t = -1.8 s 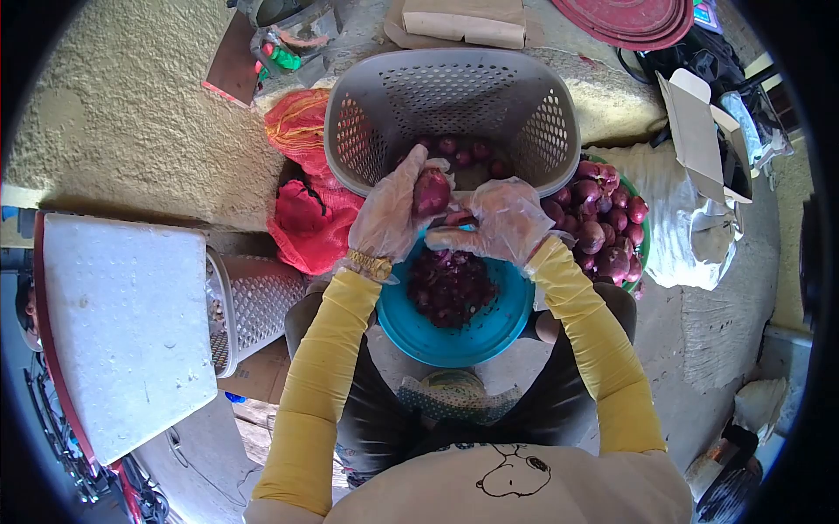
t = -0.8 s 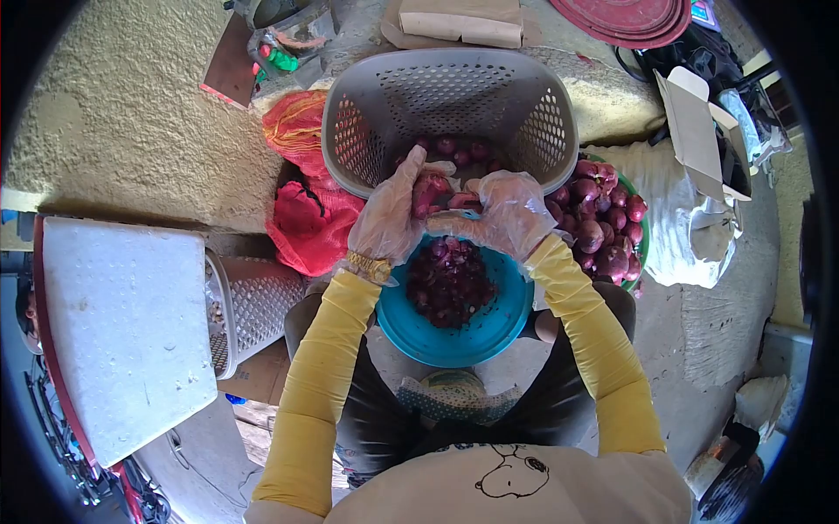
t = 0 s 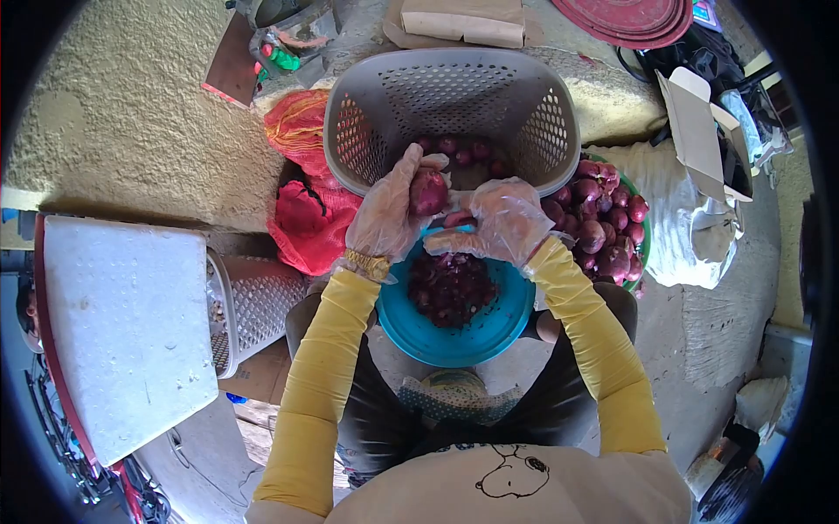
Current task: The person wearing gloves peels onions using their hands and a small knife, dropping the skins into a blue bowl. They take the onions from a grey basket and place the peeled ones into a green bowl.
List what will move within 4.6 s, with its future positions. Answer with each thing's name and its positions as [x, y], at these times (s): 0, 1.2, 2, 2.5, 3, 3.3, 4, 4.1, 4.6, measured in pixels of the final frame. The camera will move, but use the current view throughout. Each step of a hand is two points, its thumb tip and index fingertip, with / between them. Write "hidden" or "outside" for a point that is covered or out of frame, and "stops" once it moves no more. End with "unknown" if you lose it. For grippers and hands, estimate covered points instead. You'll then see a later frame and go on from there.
small knife: [454, 220] [461, 201] [451, 237] [448, 237] [464, 191] [465, 189] [466, 192] [466, 193] [450, 234]
left hand: [407, 149]/[443, 165] [417, 153]/[451, 167] [401, 146]/[437, 161] [398, 148]/[423, 156] [406, 142]/[432, 149] [421, 152]/[443, 159] [424, 153]/[452, 169] [422, 152]/[452, 168] [405, 144]/[433, 160]
right hand: [439, 250]/[465, 215] [442, 227]/[472, 197] [439, 265]/[468, 241] [441, 275]/[463, 235] [447, 235]/[470, 193] [448, 224]/[477, 185] [449, 215]/[475, 192] [449, 215]/[477, 196] [436, 259]/[471, 230]

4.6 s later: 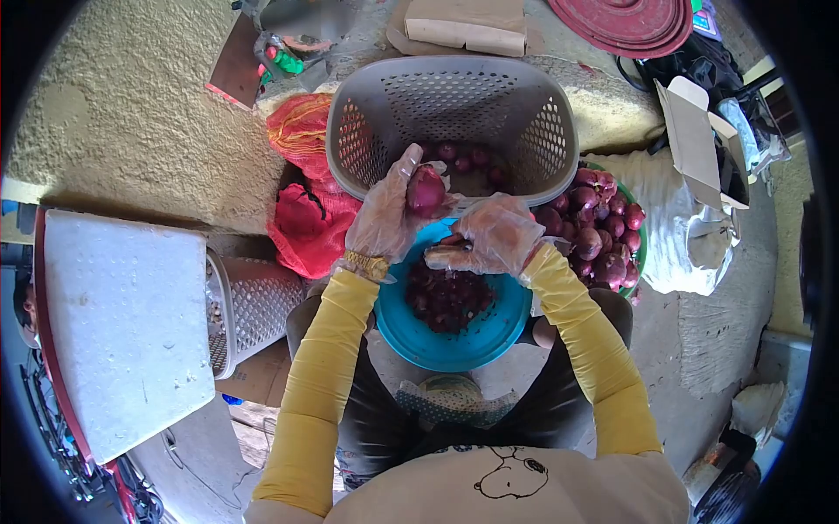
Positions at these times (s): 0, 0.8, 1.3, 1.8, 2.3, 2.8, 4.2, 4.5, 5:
red onion: [425, 190] [434, 195] [422, 187] [403, 175] [418, 159] [429, 159] [434, 156] [421, 157] [432, 159]
small knife: [450, 240] [459, 210] [443, 251] [449, 266] [465, 176] [467, 157] [463, 183] [458, 201] [470, 168]
left hand: [408, 151]/[434, 166] [422, 164]/[441, 172] [406, 157]/[427, 165] [371, 147]/[404, 150] [375, 116]/[425, 135] [397, 117]/[440, 135] [408, 115]/[437, 134] [395, 117]/[430, 134] [409, 118]/[443, 136]
right hand: [436, 264]/[470, 236] [434, 244]/[470, 206] [430, 277]/[458, 252] [443, 293]/[473, 266] [444, 227]/[472, 184] [445, 187]/[475, 165] [446, 205]/[464, 188] [440, 235]/[466, 214] [443, 210]/[474, 179]

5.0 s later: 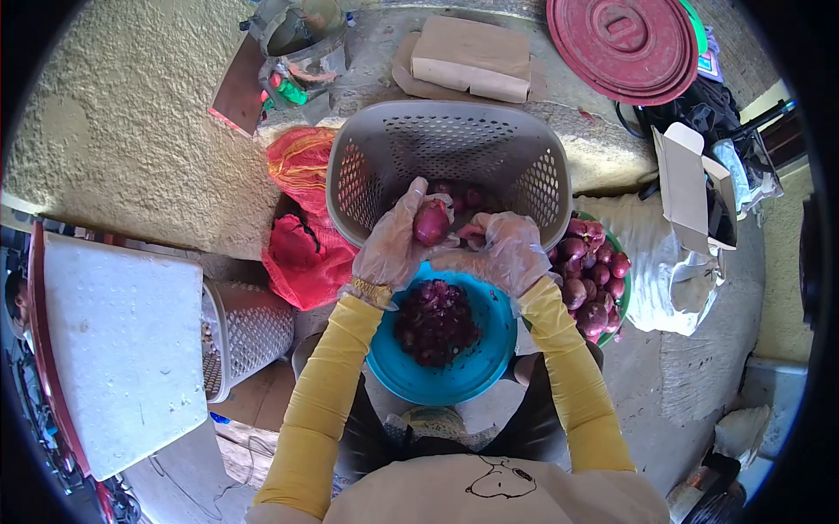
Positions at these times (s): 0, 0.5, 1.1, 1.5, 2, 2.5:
small knife: [467, 232] [464, 232] [450, 263] [445, 286] [469, 231] [468, 231]
left hand: [411, 181]/[443, 198] [423, 193]/[443, 204] [415, 184]/[436, 196] [406, 181]/[437, 196] [425, 192]/[447, 199] [426, 193]/[449, 201]
right hand: [439, 274]/[470, 241] [446, 259]/[472, 233] [433, 287]/[455, 262] [434, 315]/[456, 282] [453, 256]/[477, 231] [449, 259]/[475, 230]

